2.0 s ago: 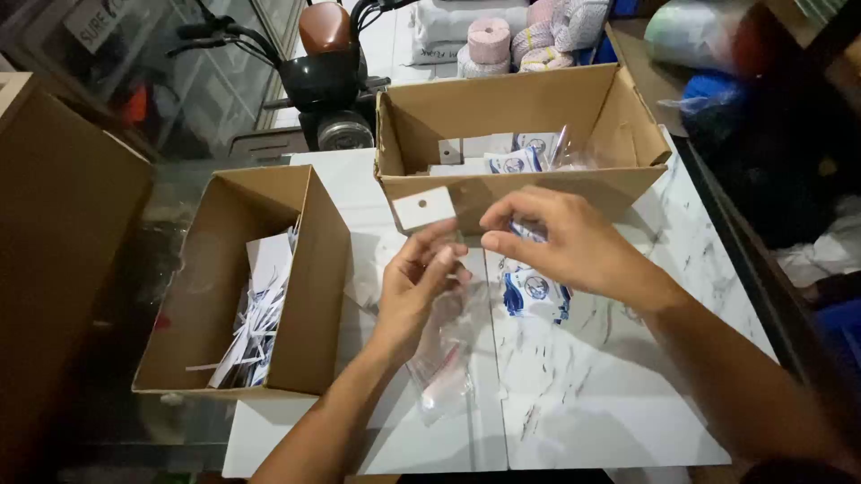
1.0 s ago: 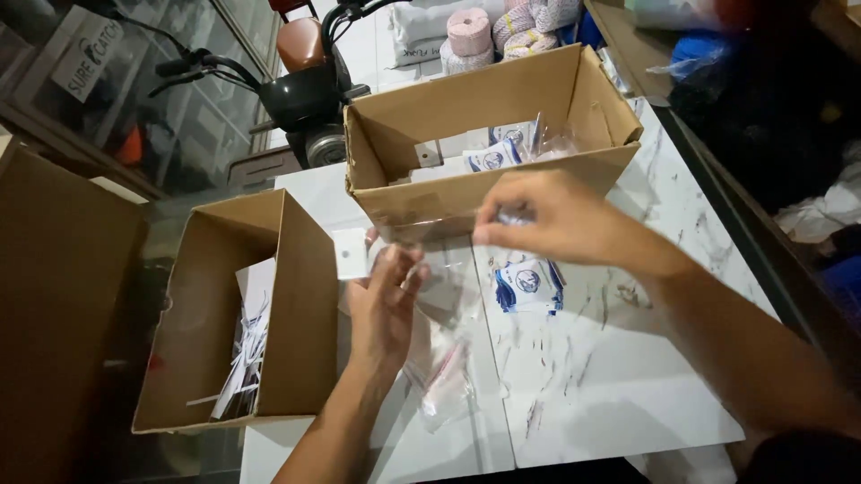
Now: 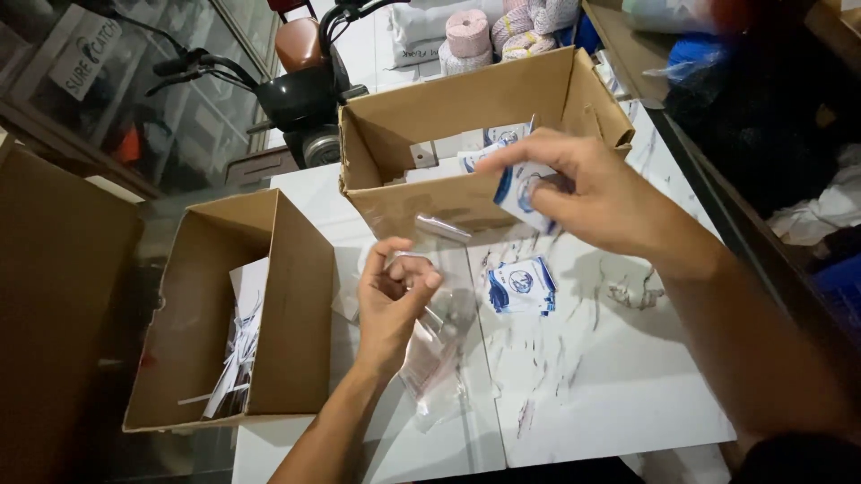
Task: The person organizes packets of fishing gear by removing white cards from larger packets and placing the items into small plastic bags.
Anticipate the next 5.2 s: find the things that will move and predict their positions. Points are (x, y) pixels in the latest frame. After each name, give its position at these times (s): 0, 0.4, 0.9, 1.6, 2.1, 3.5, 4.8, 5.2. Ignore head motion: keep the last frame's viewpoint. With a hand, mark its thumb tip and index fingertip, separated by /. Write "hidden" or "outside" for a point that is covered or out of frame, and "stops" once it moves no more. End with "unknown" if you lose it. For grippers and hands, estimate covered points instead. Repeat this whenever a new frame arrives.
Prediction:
clear plastic bag with white header: (428, 269) (421, 281) (414, 267) (427, 275) (431, 278) (438, 284) (425, 274) (439, 291)
blue and white printed card: (529, 192) (506, 187) (516, 193) (494, 160) (448, 220) (451, 248) (426, 271) (437, 288)
left hand: (437, 276)/(407, 246) (422, 267)/(416, 260) (417, 265)/(413, 251) (423, 266)/(380, 228) (437, 272)/(392, 228) (439, 273)/(407, 238) (408, 248)/(441, 225) (403, 254)/(439, 231)
right hand: (534, 198)/(482, 174) (523, 158)/(498, 140) (538, 156)/(502, 171) (504, 162)/(509, 165) (467, 199)/(450, 192) (459, 221)/(449, 218) (436, 267)/(434, 272) (429, 272)/(424, 259)

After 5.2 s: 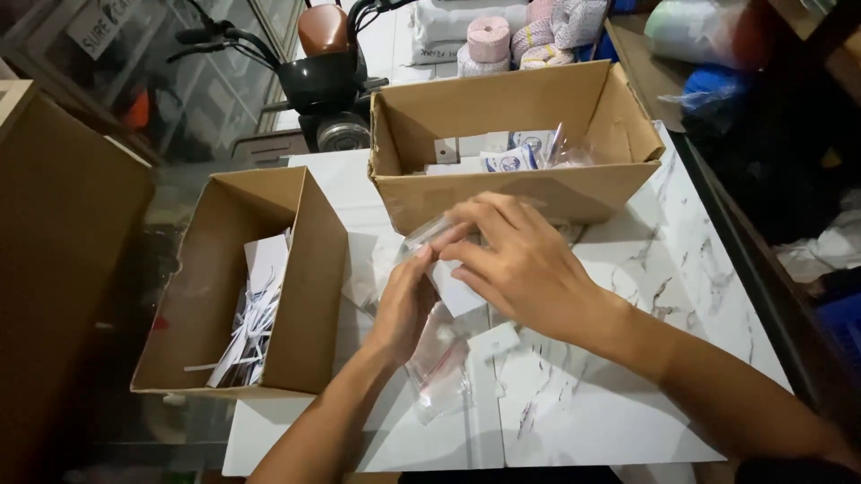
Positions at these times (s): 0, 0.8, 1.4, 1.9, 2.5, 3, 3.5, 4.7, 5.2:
clear plastic bag with white header: (460, 286) (449, 282) (443, 280) (516, 79) hidden hidden hidden hidden hidden
blue and white printed card: (457, 284) (446, 284) (443, 283) (527, 73) hidden hidden hidden hidden hidden
left hand: (426, 247)/(462, 228) (423, 248)/(447, 214) (402, 247)/(436, 202) (379, 237)/(391, 212) (367, 240)/(378, 212) (475, 283)/(456, 224) (461, 273)/(447, 237) (467, 277)/(453, 242) (462, 270)/(448, 242)
right hand: (456, 267)/(452, 252) (448, 281)/(448, 271) (455, 272)/(454, 263) (568, 63)/(560, 43) (460, 279)/(469, 262) (470, 265)/(459, 264) (495, 255)/(486, 246) (504, 268)/(501, 250) (537, 317)/(530, 275)

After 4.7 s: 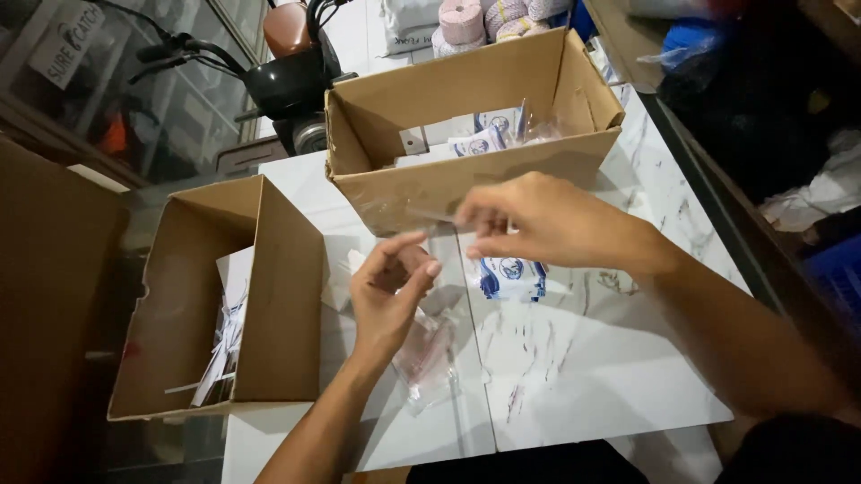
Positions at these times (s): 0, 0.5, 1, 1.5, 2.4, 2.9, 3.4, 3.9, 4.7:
clear plastic bag with white header: (417, 249) (413, 247) (422, 245) (425, 248) (426, 277) (412, 280) (411, 279) (409, 276) (427, 292)
blue and white printed card: (511, 273) (509, 270) (493, 235) (520, 180) (488, 228) (481, 233) (477, 237) (480, 236) (450, 273)
left hand: (440, 266)/(422, 232) (435, 259)/(419, 233) (428, 252)/(410, 227) (434, 255)/(414, 221) (456, 268)/(427, 230) (453, 266)/(425, 233) (454, 264)/(433, 229) (449, 264)/(427, 230) (464, 277)/(438, 224)
right hand: (472, 253)/(468, 235) (520, 297)/(510, 256) (503, 229)/(489, 215) (529, 191)/(539, 166) (511, 225)/(520, 194) (514, 216)/(499, 190) (507, 225)/(504, 201) (511, 217)/(508, 203) (482, 253)/(470, 262)

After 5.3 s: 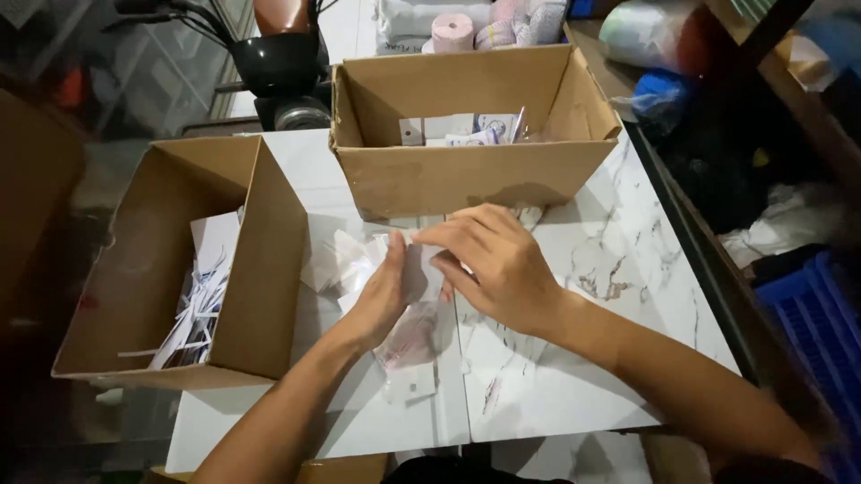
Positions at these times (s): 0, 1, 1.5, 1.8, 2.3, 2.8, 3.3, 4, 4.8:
clear plastic bag with white header: (418, 285) (429, 291) (425, 288) (422, 291) (415, 275) (421, 258) (422, 265) (423, 285) (418, 289)
blue and white printed card: (420, 273) (454, 246) (444, 236) (441, 245) (433, 241) (435, 237) (427, 256) (424, 278) (421, 283)
left hand: (399, 241)/(446, 242) (409, 241)/(462, 252) (398, 231)/(458, 267) (401, 231)/(457, 262) (430, 248)/(412, 195) (429, 247)/(416, 192) (434, 252)/(412, 193) (410, 234)/(464, 235) (391, 238)/(456, 235)
right hand: (432, 254)/(421, 235) (459, 244)/(454, 202) (460, 220)/(454, 205) (453, 235)/(455, 216) (458, 222)/(457, 212) (462, 220)/(460, 212) (451, 241)/(450, 233) (439, 260)/(440, 248) (435, 265)/(435, 261)

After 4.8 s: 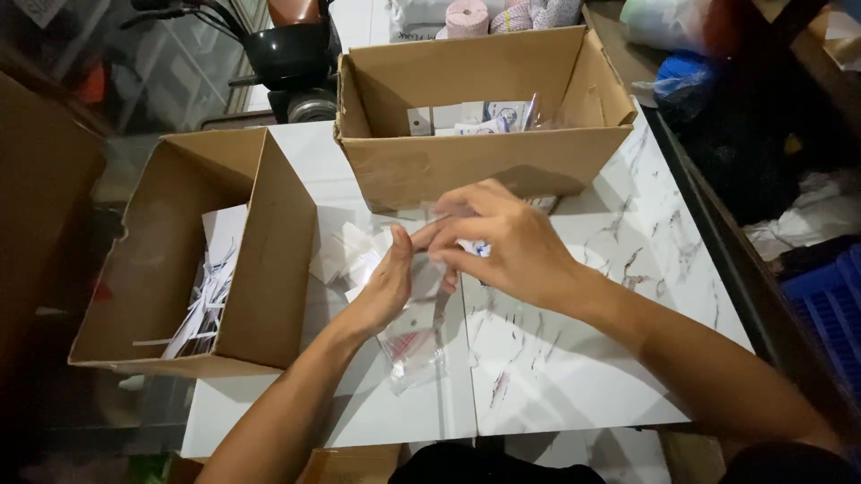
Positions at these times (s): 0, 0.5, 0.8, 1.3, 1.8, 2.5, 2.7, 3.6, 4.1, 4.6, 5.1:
clear plastic bag with white header: (424, 280) (427, 268) (428, 273) (435, 222) (460, 223) (453, 113) (452, 86) hidden hidden hidden hidden
blue and white printed card: (426, 274) (431, 259) (431, 265) (439, 216) (468, 217) (463, 110) (462, 84) hidden hidden hidden hidden
clear plastic bag with white header: hidden hidden hidden hidden hidden hidden hidden (374, 276) (439, 234) (434, 236) (427, 247)
left hand: (396, 228)/(464, 225) (414, 221)/(468, 232) (416, 224)/(470, 231) (448, 235)/(455, 235) (458, 243)/(453, 256) (380, 204)/(389, 189) (329, 208)/(359, 188) (277, 206)/(328, 188) (447, 239)/(425, 180) (451, 253)/(425, 180) (453, 253)/(437, 196)
right hand: (440, 255)/(440, 252) (450, 240)/(450, 230) (447, 241)/(447, 236) (471, 193)/(472, 158) (498, 184)/(496, 137) (534, 9)/(539, 19) (492, 64)/(487, 61) (374, 312)/(372, 273) (440, 225)/(438, 214) (520, 234)/(515, 216) (518, 292)/(510, 240)

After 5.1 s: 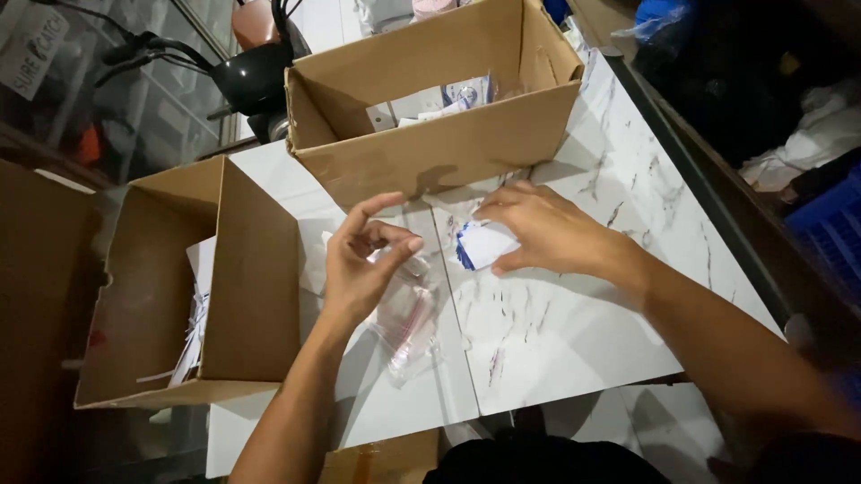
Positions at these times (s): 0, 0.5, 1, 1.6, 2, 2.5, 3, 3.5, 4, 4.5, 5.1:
clear plastic bag with white header: (397, 245) (393, 232) (388, 218) (422, 262) (408, 258) (405, 262) (411, 267) (434, 273) (435, 259) (431, 263) (434, 283)
blue and white printed card: (487, 242) (476, 224) (486, 182) (476, 191) (460, 216) (449, 234) (430, 252) (436, 269) (437, 252) (432, 256) (436, 279)
left hand: (423, 246)/(398, 193) (392, 222)/(378, 188) (370, 213)/(350, 184) (431, 245)/(403, 199) (426, 242)/(401, 204) (432, 248)/(412, 212) (436, 255)/(423, 222) (416, 257)/(441, 224) (402, 250)/(464, 241) (408, 252)/(464, 260) (424, 253)/(461, 296)
right hand: (498, 273)/(482, 222) (476, 242)/(473, 206) (511, 154)/(468, 196) (485, 188)/(484, 160) (472, 209)/(472, 183) (457, 223)/(448, 204) (448, 236)/(441, 232) (449, 240)/(441, 246) (444, 244)/(450, 220) (444, 236)/(446, 221) (451, 264)/(459, 250)

